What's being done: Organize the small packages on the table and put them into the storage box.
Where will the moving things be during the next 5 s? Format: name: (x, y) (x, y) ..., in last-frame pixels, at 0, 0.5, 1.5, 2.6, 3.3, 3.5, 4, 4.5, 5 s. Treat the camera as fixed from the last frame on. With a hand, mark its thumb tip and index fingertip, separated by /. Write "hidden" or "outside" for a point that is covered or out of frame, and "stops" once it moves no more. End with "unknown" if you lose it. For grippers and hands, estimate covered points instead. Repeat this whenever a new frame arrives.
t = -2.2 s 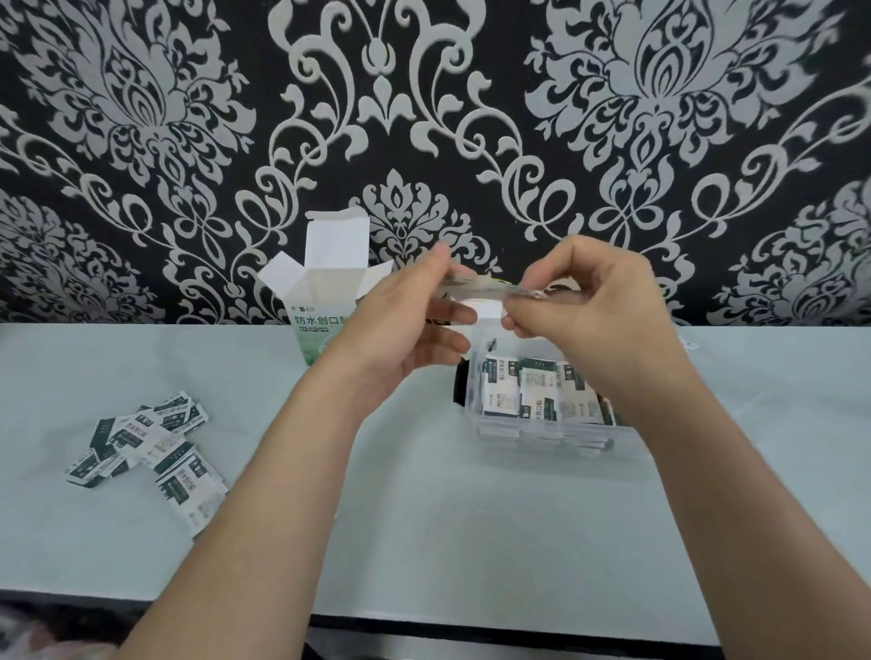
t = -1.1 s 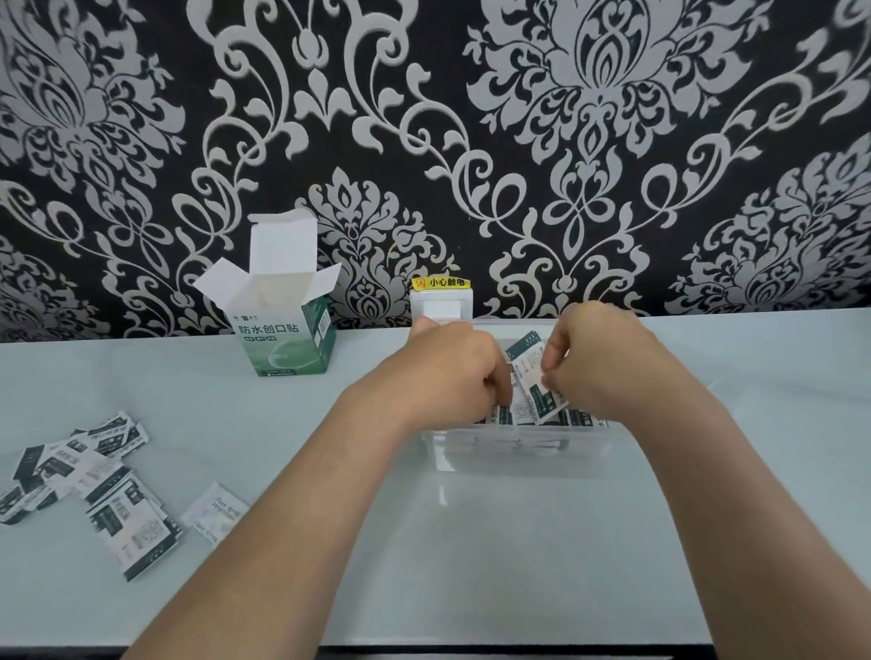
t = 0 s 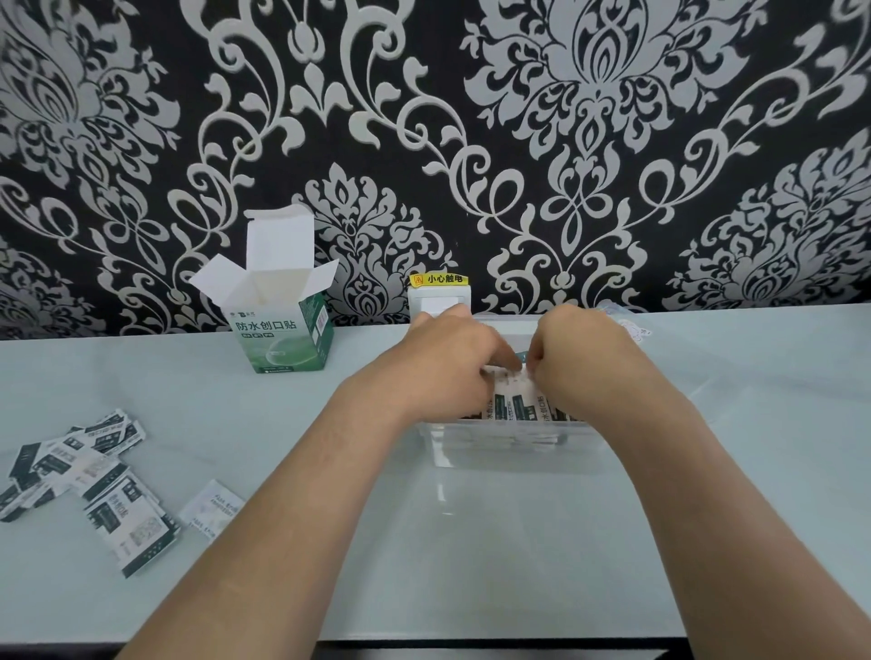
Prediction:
small stack of bandage packets: (521, 389) (498, 393) stops
bunch of green and white bandage packets: (116, 504) (116, 504) (231, 469) (227, 442) (279, 371) (254, 400) (290, 391) (286, 406) (249, 390)
left hand: (479, 375)/(529, 364) (275, 362)/(308, 364) (210, 467)/(225, 410) (236, 442)/(235, 432) (206, 399)/(230, 381) (202, 379)/(235, 360) (263, 492)/(266, 449) (253, 518)/(262, 497) (213, 391)/(257, 364)
right hand: (540, 357)/(534, 360) (313, 377)/(299, 373) (271, 466)/(264, 429) (230, 408)/(228, 454) (306, 378)/(302, 404) (285, 390)/(265, 403) (306, 381)/(295, 400) (304, 399)/(293, 428) (269, 386)/(252, 407)

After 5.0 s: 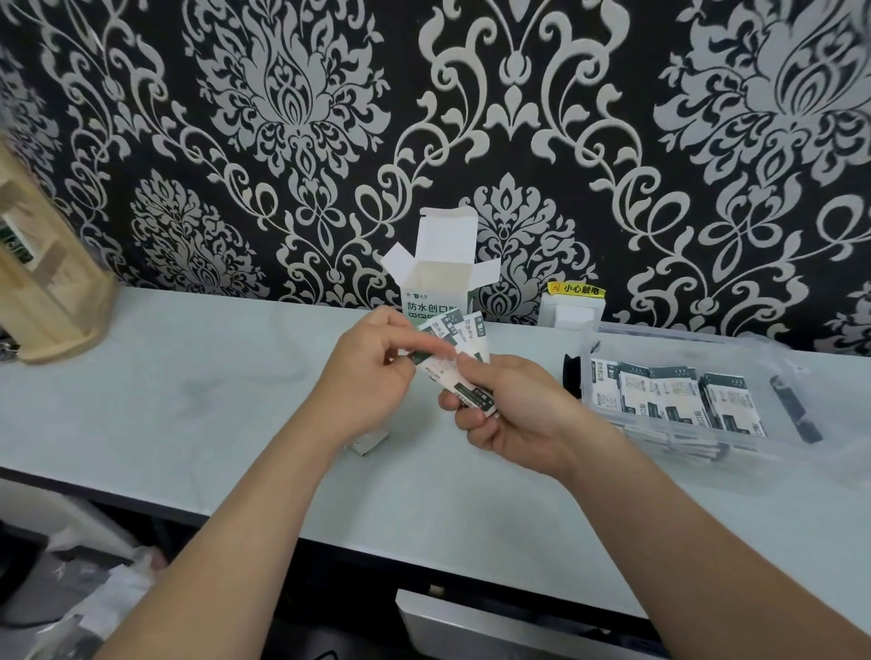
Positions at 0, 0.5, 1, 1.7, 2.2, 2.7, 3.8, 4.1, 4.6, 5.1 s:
bunch of green and white bandage packets: (456, 357) (453, 343) (484, 328) (501, 317) (557, 312) (643, 294) (614, 380) stops
handful of green and white bandage packets: (367, 441) (367, 441) (367, 441) (367, 441) (367, 441) (367, 441) (367, 441) (367, 441) (351, 419) (407, 405)
left hand: (406, 355)/(455, 337) (461, 327)/(458, 289) (467, 277)/(461, 316) (466, 288)/(463, 309) (554, 286)/(562, 293) (612, 321)/(642, 295) (606, 346)/(618, 347) (526, 348)/(545, 345) (369, 460)/(365, 378) (411, 417)/(440, 359)
right hand: (454, 358)/(442, 373) (455, 353)/(440, 372) (504, 305)/(488, 322) (504, 314)/(487, 285) (569, 321)/(546, 292) (634, 312)/(626, 304) (625, 372)/(629, 360) (617, 313)/(592, 324) (406, 416)/(396, 372) (424, 419)/(425, 350)

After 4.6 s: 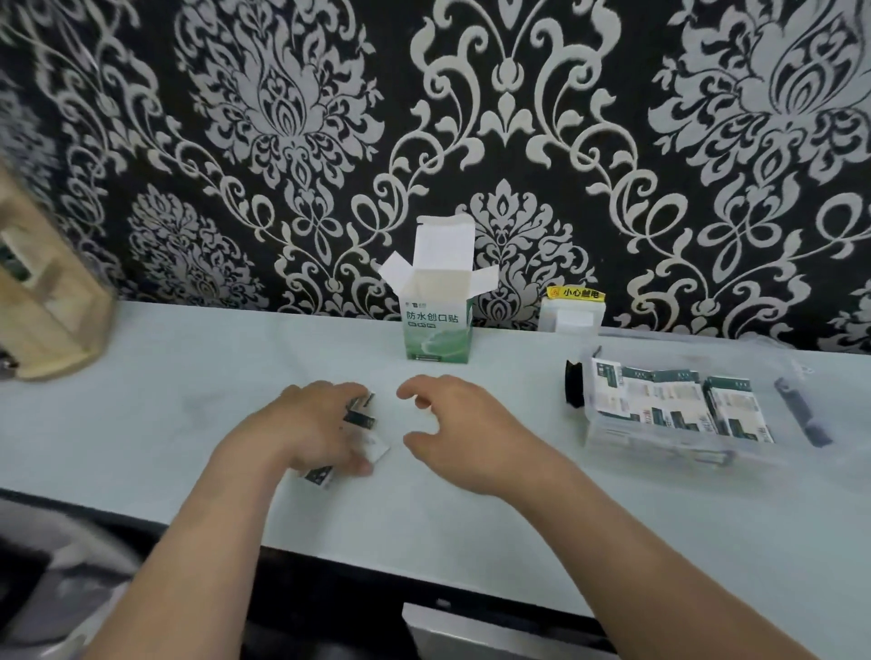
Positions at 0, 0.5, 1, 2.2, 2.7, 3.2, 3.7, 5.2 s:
handful of green and white bandage packets: (351, 433) (408, 418) (443, 380) (486, 397) (484, 409) (422, 420) (419, 376) (634, 323)
left hand: (370, 472)/(366, 389) (412, 428)/(439, 368) (397, 382)/(425, 346) (356, 440)/(388, 385) (365, 448)/(399, 401) (332, 480)/(376, 415) (364, 394)/(372, 363) (587, 276)/(597, 258)
right hand: (407, 428)/(396, 383) (425, 430)/(424, 360) (480, 348)/(474, 345) (478, 397)/(472, 356) (474, 413)/(460, 376) (412, 416)/(395, 401) (396, 361)/(388, 361) (630, 312)/(619, 322)

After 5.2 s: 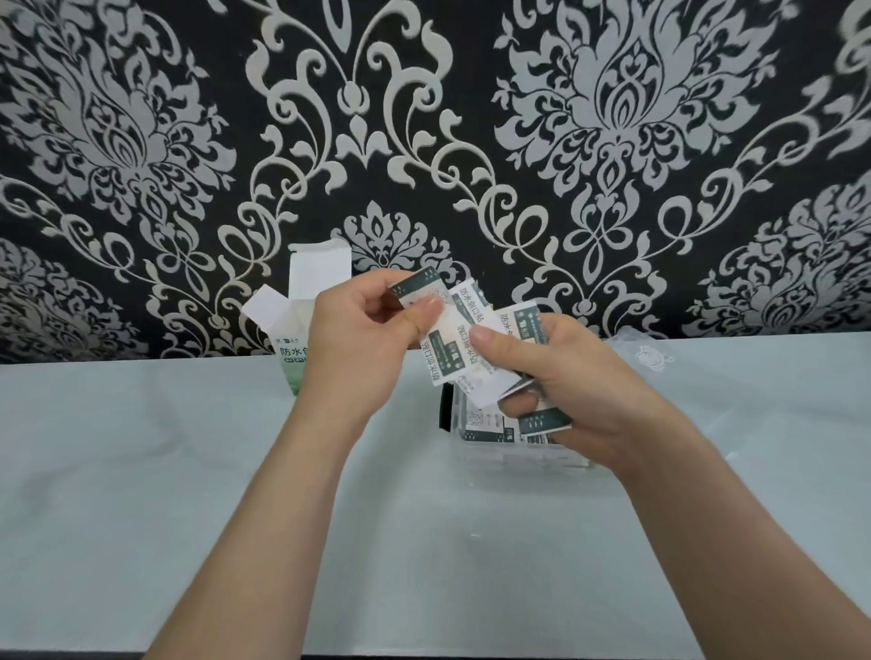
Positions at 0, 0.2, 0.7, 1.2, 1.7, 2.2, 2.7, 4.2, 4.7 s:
handful of green and white bandage packets: (476, 347) (526, 352) (556, 310) (487, 346) (517, 376) (547, 375) (501, 358) (525, 411) (546, 418)
left hand: (433, 301)/(437, 284) (413, 251)/(432, 245) (502, 341)/(518, 323) (459, 327)/(449, 263) (496, 341)/(516, 305) (597, 434)/(541, 251) (543, 391)/(532, 319) (486, 384)/(522, 392) (543, 442)/(557, 406)
right hand: (470, 337)/(461, 348) (503, 321)/(481, 337) (533, 301)/(531, 307) (488, 313)/(482, 379) (511, 278)/(443, 372) (513, 264)/(487, 333) (508, 385)/(456, 347) (544, 378)/(547, 364) (558, 417)/(552, 402)

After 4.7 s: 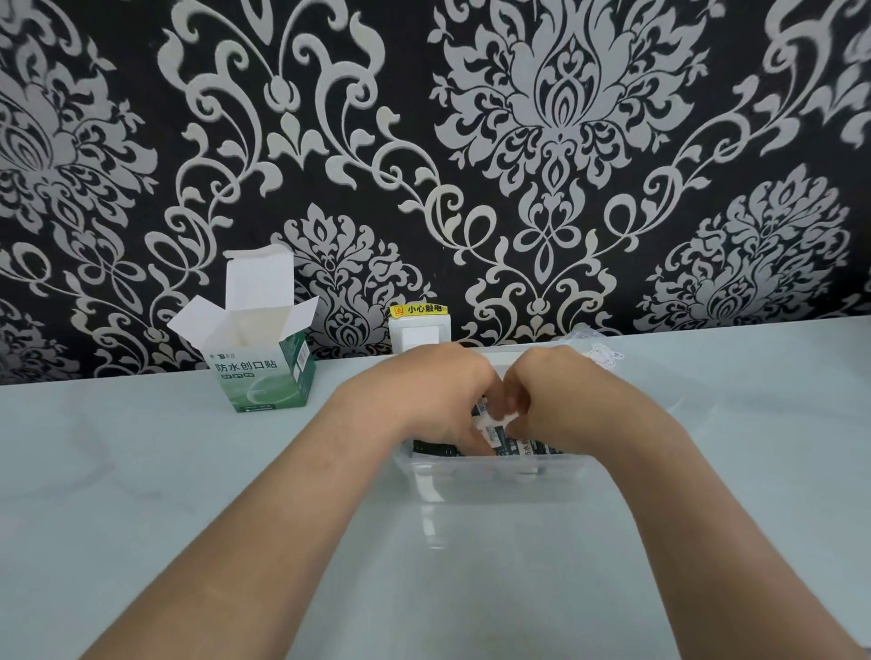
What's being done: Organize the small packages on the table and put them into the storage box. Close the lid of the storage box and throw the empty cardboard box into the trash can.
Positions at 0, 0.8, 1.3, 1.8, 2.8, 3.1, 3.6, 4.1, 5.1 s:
clear plastic storage box lid: (653, 388) (654, 394) (655, 396) (730, 373) (499, 387) (498, 386) (497, 384) (485, 386) (431, 395)
handful of green and white bandage packets: (494, 426) (498, 403) (498, 403) (498, 403) (498, 403) (498, 403) (498, 403) (498, 403) hidden
left hand: (493, 451)/(507, 412) (508, 435)/(504, 388) (515, 447)/(482, 361) (689, 445)/(698, 426) (402, 374)/(415, 380) (405, 360)/(399, 364) (419, 390)/(409, 372) (409, 397)/(420, 392) (233, 336)/(210, 301)
right hand: (508, 424)/(503, 408) (560, 348)/(550, 338) (599, 408)/(654, 355) (756, 358)/(752, 349) (578, 358)/(572, 368) (582, 371)/(588, 381) (555, 361)/(563, 374) (583, 368)/(587, 375) (429, 309)/(429, 274)

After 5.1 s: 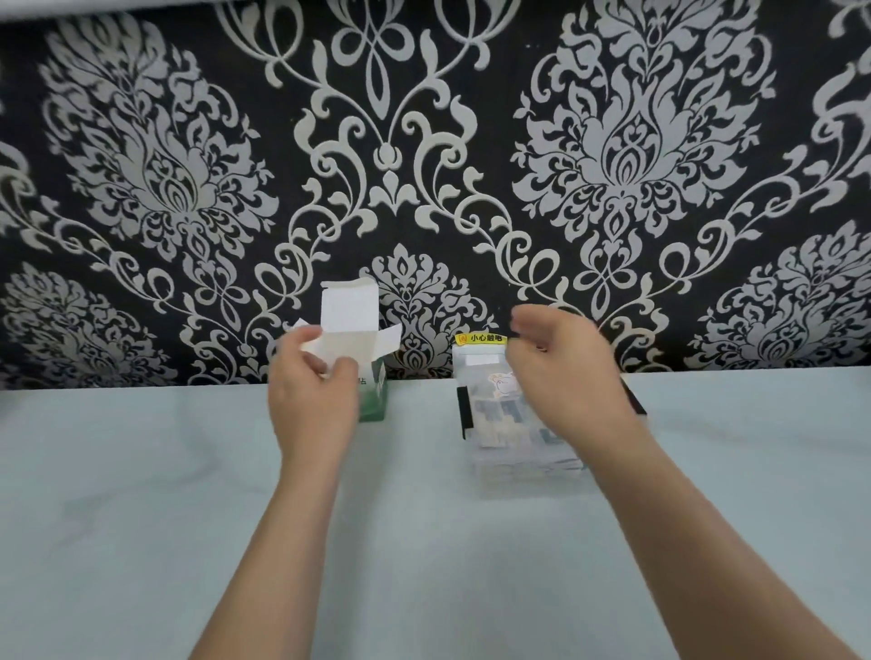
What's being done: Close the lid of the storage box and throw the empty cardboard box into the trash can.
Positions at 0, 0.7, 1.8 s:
green and white cardboard bandage box: (351, 365) (318, 413) outside
left hand: (339, 355)/(323, 325) (307, 401)/(295, 373) outside
right hand: (516, 340)/(511, 310) (309, 418)/(332, 374) outside

